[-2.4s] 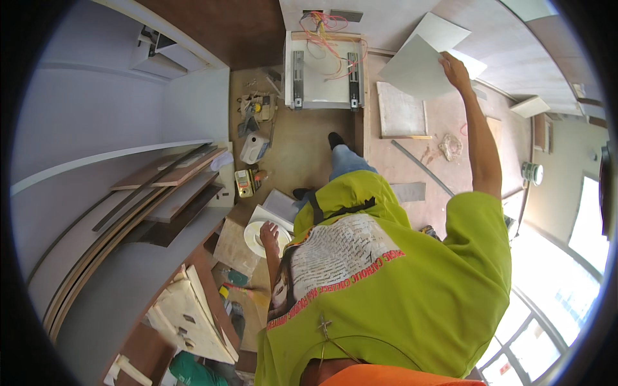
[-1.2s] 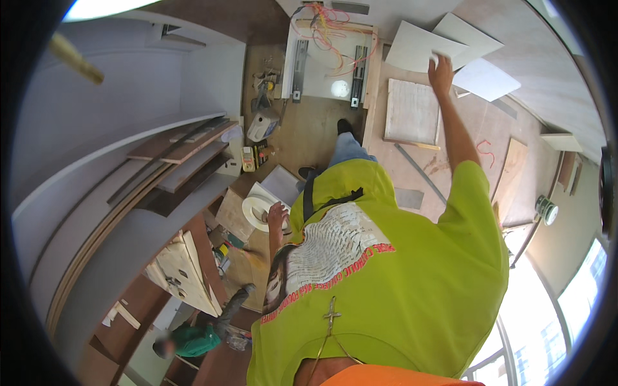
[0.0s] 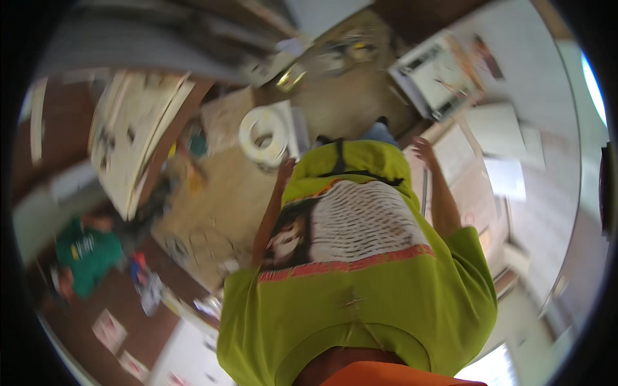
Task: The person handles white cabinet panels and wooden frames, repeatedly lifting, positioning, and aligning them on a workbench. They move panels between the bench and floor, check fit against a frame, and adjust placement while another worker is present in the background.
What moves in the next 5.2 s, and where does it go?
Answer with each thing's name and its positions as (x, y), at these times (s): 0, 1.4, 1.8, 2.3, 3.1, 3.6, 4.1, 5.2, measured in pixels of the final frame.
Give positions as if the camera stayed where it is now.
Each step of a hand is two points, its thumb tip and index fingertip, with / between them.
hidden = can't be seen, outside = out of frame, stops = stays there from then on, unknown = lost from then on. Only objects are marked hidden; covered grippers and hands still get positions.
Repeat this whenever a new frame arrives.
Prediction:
glossy white laminate sheet: (495, 130) (495, 125) (516, 109) (428, 51) (359, 4) (366, 21) (382, 27) (401, 56)
left hand: (296, 156)/(297, 157) (336, 175)/(336, 176) (368, 104)/(366, 103) (381, 43)/(375, 28) (296, 13)/(283, 2) (289, 16)/(276, 6) (300, 14)/(289, 0) (362, 20)/(360, 8)
right hand: (419, 140)/(417, 136) (515, 119)/(513, 116) (549, 130)/(548, 119) (477, 110)/(479, 99) (456, 45)/(442, 31) (464, 37)/(444, 22) (456, 58)/(442, 44) (416, 106)/(436, 89)

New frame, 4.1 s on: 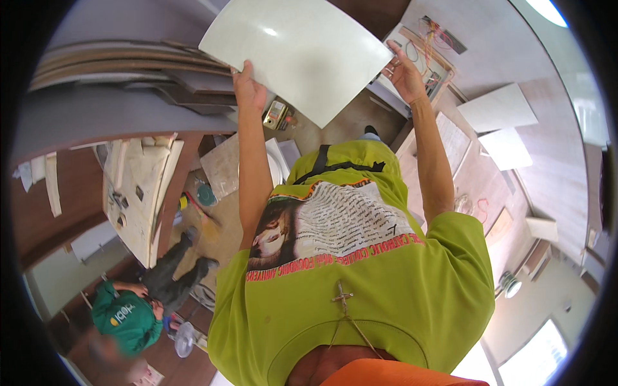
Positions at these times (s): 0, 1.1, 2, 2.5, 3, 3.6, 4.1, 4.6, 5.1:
glossy white laminate sheet: (301, 53) (323, 65) (444, 139) (438, 100) (434, 95) (432, 92) (430, 91) (423, 89) (432, 93)
left hand: (250, 62)/(240, 52) (297, 51)/(295, 40) (425, 120)/(422, 122) (441, 102)/(436, 98) (435, 97)/(433, 91) (435, 92)/(436, 85) (440, 81)/(445, 79) (430, 71)/(438, 63) (446, 78)/(443, 71)
right hand: (399, 52)/(385, 44) (379, 112)/(394, 89) (420, 172)/(432, 162) (415, 132)/(427, 123) (409, 127)/(424, 113) stops

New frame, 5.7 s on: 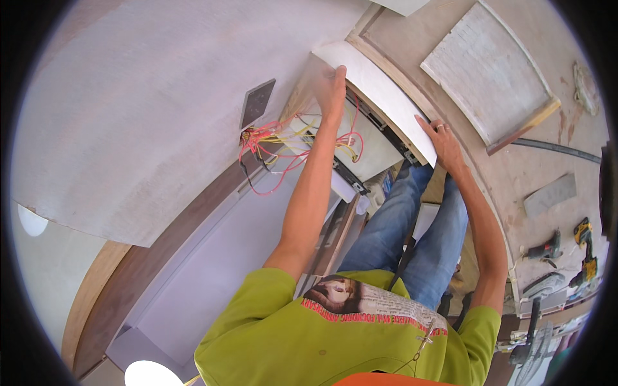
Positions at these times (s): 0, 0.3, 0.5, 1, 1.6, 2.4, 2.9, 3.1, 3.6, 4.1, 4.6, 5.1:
glossy white laminate sheet: (380, 94) (379, 97) (380, 95) (373, 92) (372, 90) (369, 93) (375, 96) (373, 94) (374, 84) (343, 59) (361, 69) (350, 57)
left hand: (346, 69)/(335, 72) (336, 66)/(328, 71) (338, 64)/(329, 68) (336, 66)/(327, 71) (338, 67)/(318, 68) (345, 69)/(335, 70) (337, 62)/(324, 62) (327, 56)/(319, 54) (323, 41)/(318, 37) (304, 33)/(301, 33) (298, 26)/(299, 27) (312, 34)/(309, 32)
right hand: (436, 142)/(417, 118) (432, 139)/(417, 115) (434, 140)/(419, 116) (391, 107)/(395, 94) (366, 88)/(372, 75) (356, 78)/(363, 67) (425, 133)/(422, 125) (428, 136)/(429, 131) (422, 123)/(426, 120) (422, 127)/(426, 113) (429, 114)/(431, 107) (426, 152)/(438, 146)

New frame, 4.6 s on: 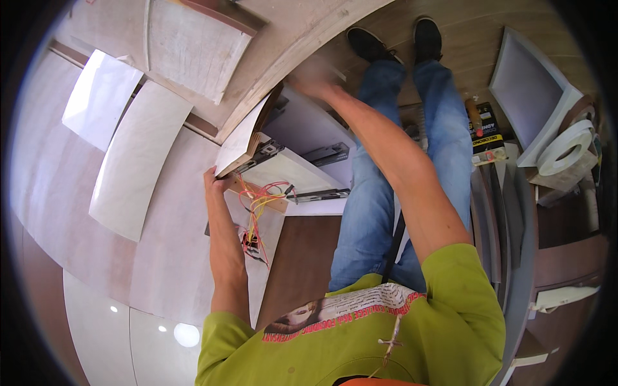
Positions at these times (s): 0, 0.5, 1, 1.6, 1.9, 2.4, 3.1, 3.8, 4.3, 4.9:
glossy white laminate sheet: (243, 137) (257, 124) (242, 138) (228, 179) (183, 217) (162, 259) (379, 308) (552, 298) hidden hidden
left hand: (214, 164)/(220, 160) (224, 155)/(228, 152) (227, 149)/(236, 152) (230, 196)/(227, 188) (201, 242)/(195, 228) (188, 289)/(181, 267) (386, 352)/(375, 336) (554, 302)/(551, 290) unknown
right hand: (290, 76)/(288, 69) (291, 115)/(278, 100) (266, 124)/(248, 135) (332, 221)/(295, 220) (279, 196)/(232, 180) (69, 247)/(64, 247) (218, 252)/(213, 229) (455, 249)/(440, 219) (555, 126)/(542, 130) (584, 138)/(576, 155)

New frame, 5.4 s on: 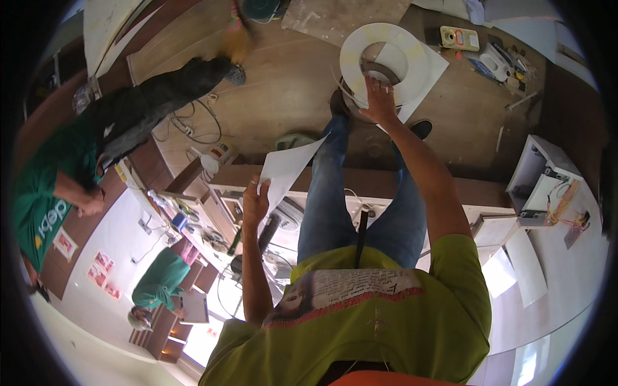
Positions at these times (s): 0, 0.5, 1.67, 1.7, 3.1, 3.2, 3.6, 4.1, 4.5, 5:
glossy white laminate sheet: (285, 172) (278, 158) (334, 151) (333, 152) (279, 165) (279, 158) (292, 136) (307, 149) (299, 156) (281, 166)
white edge banding roll: (383, 64) (386, 67) (453, 239) (450, 239) (442, 225) stops
brown edge banding roll: (372, 92) (372, 92) (372, 92) (372, 92) (375, 97) (384, 112) (438, 215) (435, 223) (442, 225) (442, 225)
left hand: (266, 181)/(264, 178) (258, 168)/(257, 165) (319, 142)/(317, 133) (320, 142)/(317, 133) (260, 159)/(260, 152) (262, 154)/(261, 146) (279, 127)/(280, 117) (295, 136)/(293, 128) (286, 145)/(284, 135) (264, 157)/(263, 148)
right hand: (363, 108)/(368, 76) (366, 105)/(373, 85) (447, 217)/(444, 224) (446, 218)/(443, 225) (397, 104)/(403, 92) (405, 121)/(414, 112) (426, 223)/(426, 229) (427, 226)/(427, 232) (425, 108)/(426, 110) (431, 99)/(420, 104)

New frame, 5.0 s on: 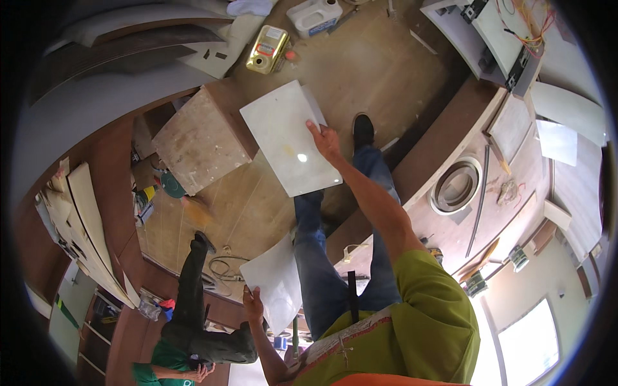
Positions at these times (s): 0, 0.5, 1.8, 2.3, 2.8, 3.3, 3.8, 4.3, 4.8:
glossy white laminate sheet: (275, 282) (274, 266) (267, 266) (250, 272) (241, 254) (246, 176) (252, 154) stops
drawer with glossy white front: (291, 139) (383, 97) (418, 94) stops
dusty brown wooden box: (202, 140) (202, 140) (202, 140) (204, 139) (247, 155) (251, 142) stops
left hand: (257, 287)/(253, 281) (254, 269)/(252, 262) (254, 274)/(250, 268) (236, 282)/(236, 277) (221, 254)/(218, 245) (235, 150)/(232, 137) (241, 141)/(234, 133) (239, 143)/(233, 136) (241, 140)/(233, 130)
right hand: (310, 123)/(316, 131) (418, 101)/(398, 107) (406, 118)/(411, 116) (232, 159)/(239, 157) (283, 166)/(283, 167) (348, 125)/(342, 119) (360, 11)/(362, 11) outside/(341, 7) (378, 7)/(380, 9)

